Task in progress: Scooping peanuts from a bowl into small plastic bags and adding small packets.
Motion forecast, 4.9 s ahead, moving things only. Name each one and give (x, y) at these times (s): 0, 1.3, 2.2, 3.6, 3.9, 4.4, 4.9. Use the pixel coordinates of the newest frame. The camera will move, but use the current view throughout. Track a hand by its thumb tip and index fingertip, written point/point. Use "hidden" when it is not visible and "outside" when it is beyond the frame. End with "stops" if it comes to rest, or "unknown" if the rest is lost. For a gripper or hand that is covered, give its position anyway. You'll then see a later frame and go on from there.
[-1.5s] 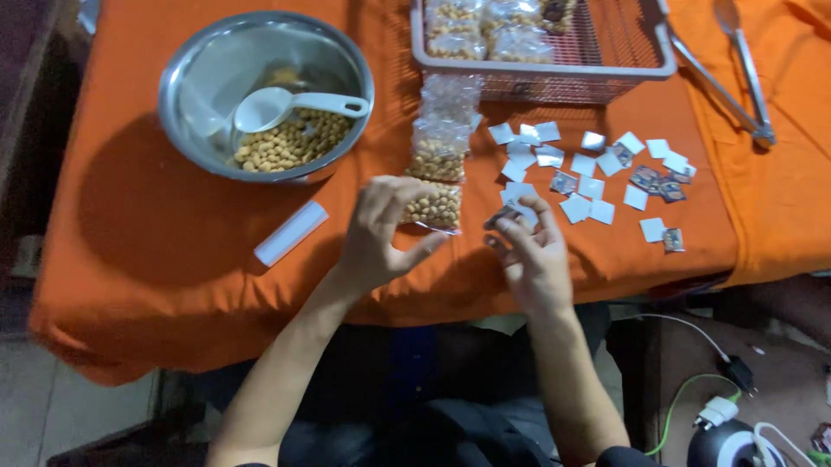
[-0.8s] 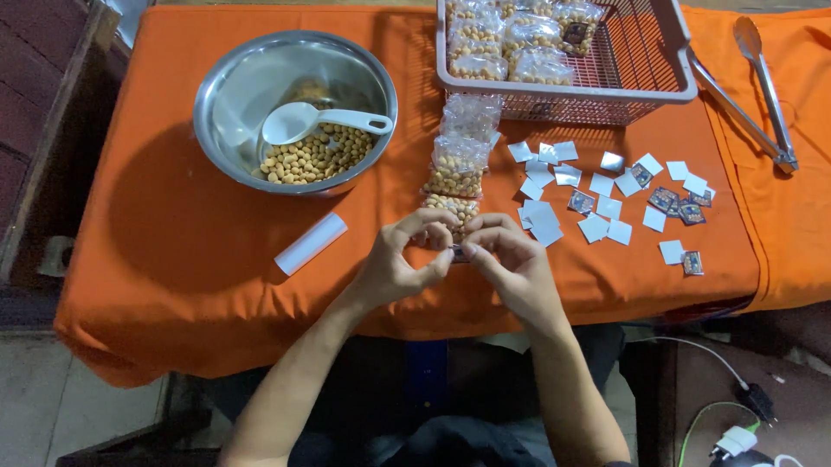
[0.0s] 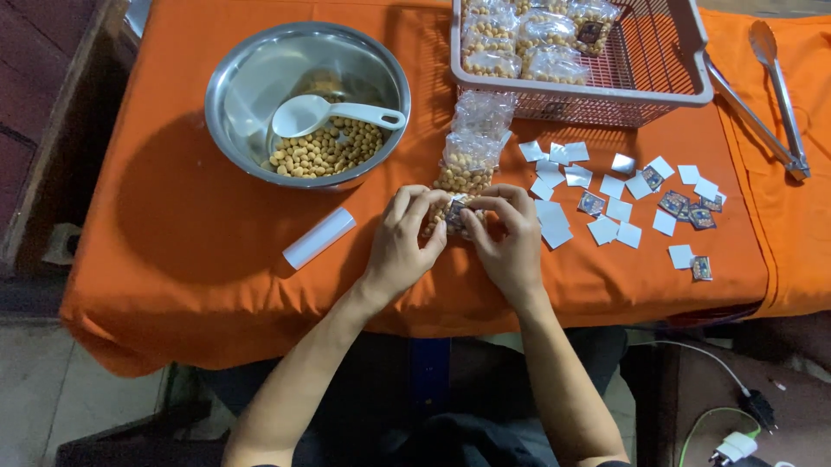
small clear bag of peanuts: (452, 218) (601, 45) stops
small clear bag of peanuts: (467, 166) (467, 166) (476, 186) (469, 182) (473, 186) (471, 190) (477, 198)
small dark printed packet: (457, 214) hidden (601, 54) stops
left hand: (441, 223)/(447, 199) (433, 221)/(441, 175) (488, 212)/(480, 178) (475, 206)/(453, 162) (466, 195)/(454, 171) (461, 195)/(461, 175) (469, 200)/(463, 177)
right hand: (464, 210)/(470, 201) (584, 71)/(589, 39) (459, 184)/(461, 144) (471, 210)/(466, 155) (480, 211)/(478, 152) (468, 210)/(471, 199) (655, 167)/(661, 156)

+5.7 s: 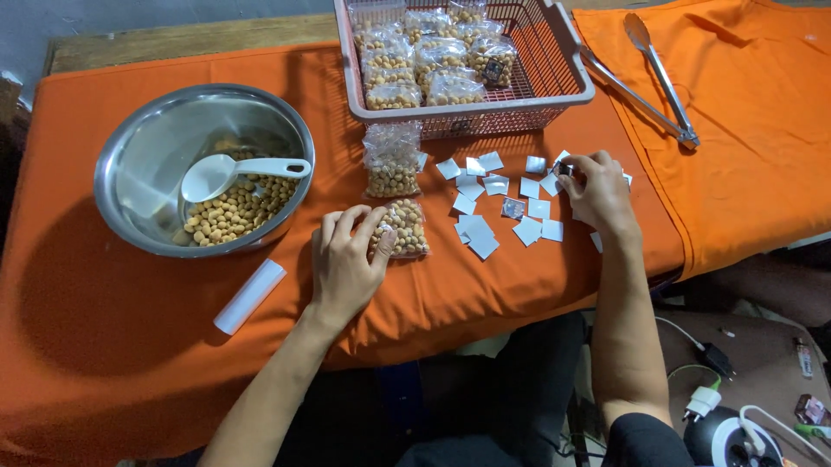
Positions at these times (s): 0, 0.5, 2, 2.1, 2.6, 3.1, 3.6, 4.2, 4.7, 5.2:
small clear bag of peanuts: (401, 230) (402, 229) (401, 231) (401, 231) (402, 231) (402, 230) (401, 232) (399, 234) (398, 235) (385, 239)
small dark printed packet: (565, 169) (562, 168) (559, 170) (558, 170) (558, 170) (559, 170) (563, 172) (581, 166) (525, 195) (382, 243)
right hand: (563, 180)/(565, 162) (564, 181)/(564, 163) (561, 181)/(560, 163) (562, 181)/(561, 163) (562, 180)/(560, 163) (562, 180)/(560, 167) (565, 184)/(569, 176) (579, 162)/(588, 163) (503, 193)/(539, 184) (410, 242)/(409, 247)

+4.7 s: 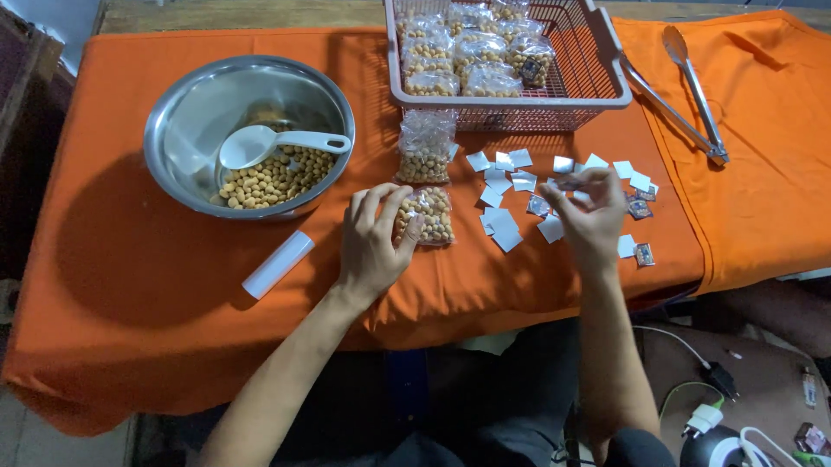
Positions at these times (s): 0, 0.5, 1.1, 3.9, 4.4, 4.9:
small clear bag of peanuts: (425, 153) (425, 153) (425, 153) (425, 153) (425, 153) (423, 177)
small dark printed packet: (561, 185) (431, 215) (423, 213) hidden hidden hidden
left hand: (421, 217)/(411, 189) (427, 225)/(419, 196) (416, 217)/(412, 199) (397, 228)/(388, 189) (399, 202)/(384, 174) (434, 191)/(413, 165)
right hand: (534, 185)/(570, 180) (439, 224)/(438, 229) (428, 211)/(430, 213) unknown

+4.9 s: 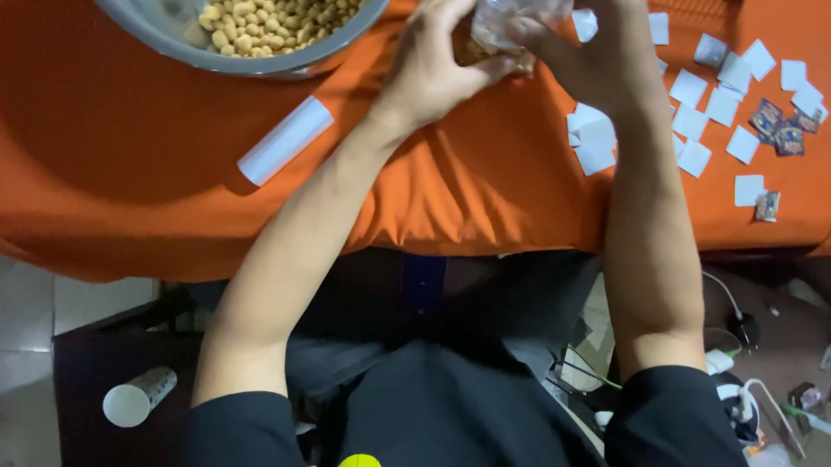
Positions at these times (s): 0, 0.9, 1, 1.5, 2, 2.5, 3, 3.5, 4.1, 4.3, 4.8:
small clear bag of peanuts: (506, 32) (527, 29) (522, 32) (529, 38) (505, 52) (500, 57) (518, 56) (516, 57) stops
left hand: (521, 59)/(499, 9) (542, 67)/(538, 37) (540, 79)/(533, 18) (533, 84)/outside (493, 57)/outside (485, 73)/(504, 11) (498, 65)/(509, 0) (498, 67)/(506, 5) stops
right hand: (516, 15)/(541, 20) (535, 70)/outside (492, 116)/outside (521, 77)/(526, 8) (516, 79)/outside (508, 54)/(504, 43) (648, 11)/outside (717, 60)/(727, 27) (717, 59)/(726, 29) stops

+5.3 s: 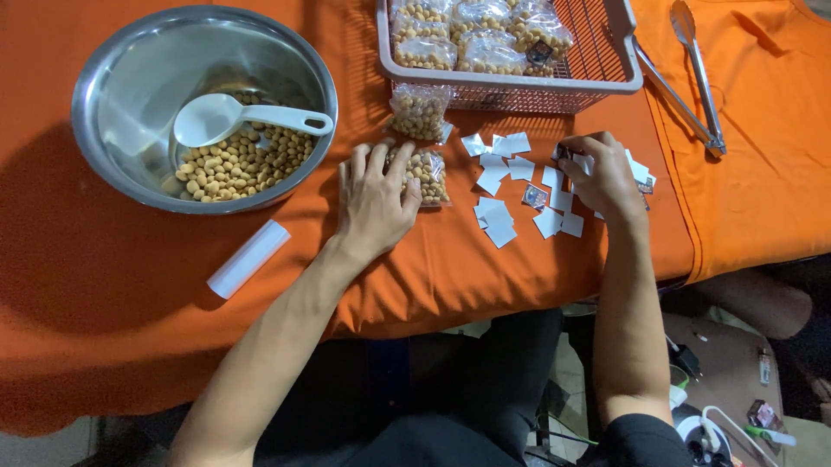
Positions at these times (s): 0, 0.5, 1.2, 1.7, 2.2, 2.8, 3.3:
small dark printed packet: (562, 153) (560, 155) (561, 152) (571, 156) (582, 154) (441, 173) (417, 159)
left hand: (414, 185)/(411, 147) (413, 183)/(411, 146) (413, 185)/(411, 146) (413, 183)/(411, 145) (414, 185)/(409, 141) (431, 174)/(427, 147) (400, 156)/(396, 141)
right hand: (566, 162)/(566, 140) (564, 161)/(562, 145) (565, 162)/(564, 143) (567, 163)/(567, 156) (585, 161)/(587, 147) (463, 188)/(452, 170) (424, 154)/(427, 159)

